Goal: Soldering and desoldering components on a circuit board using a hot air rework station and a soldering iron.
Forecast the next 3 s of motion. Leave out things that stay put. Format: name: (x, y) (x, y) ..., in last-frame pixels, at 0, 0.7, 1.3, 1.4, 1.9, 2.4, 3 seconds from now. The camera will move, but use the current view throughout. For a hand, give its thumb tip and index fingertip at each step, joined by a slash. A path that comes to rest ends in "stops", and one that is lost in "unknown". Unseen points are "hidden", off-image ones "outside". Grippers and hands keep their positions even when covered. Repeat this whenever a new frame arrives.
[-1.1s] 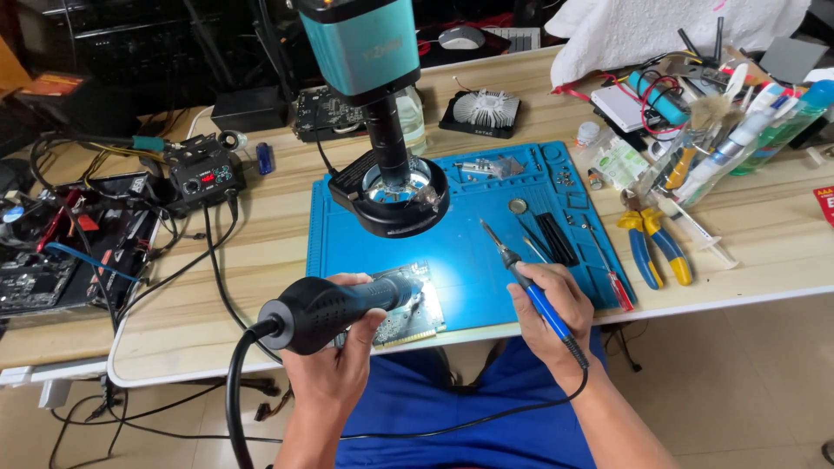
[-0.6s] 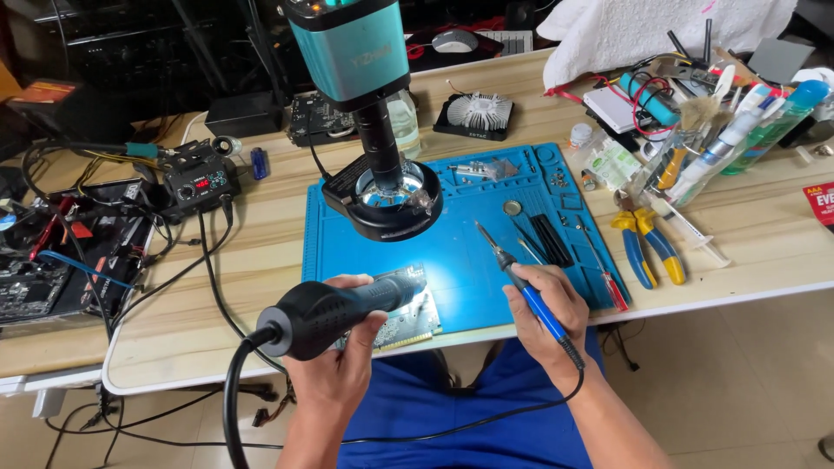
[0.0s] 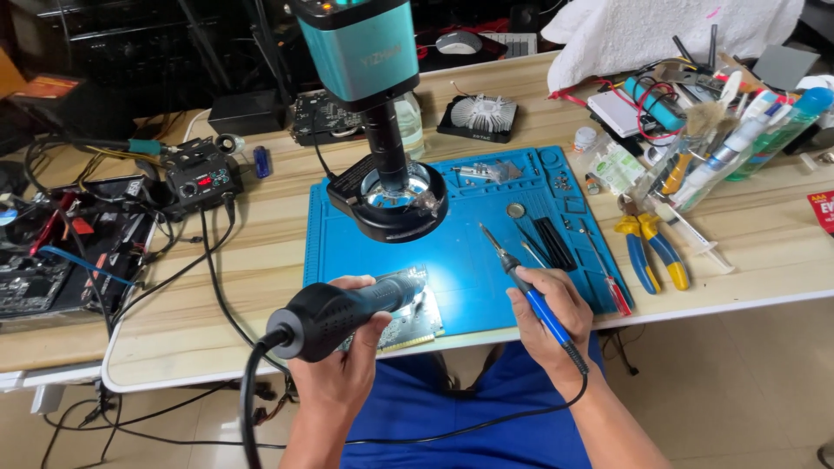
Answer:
black hot air gun: (339, 313) outside (99, 217) (102, 204) (143, 189) (143, 176) (164, 184)
left hand: (381, 313)/(367, 286) (55, 367)/outside (73, 234)/(85, 228) (83, 221)/(93, 223) (123, 205)/(132, 209) (163, 212)/(159, 198) (174, 190)/(154, 197)
right hand: (510, 295)/(520, 273) (513, 291)/(527, 272) (518, 293)/(537, 270) (525, 297)/(544, 272) (530, 304)/(545, 277) (525, 303)/(543, 274) (514, 288)/(531, 273)

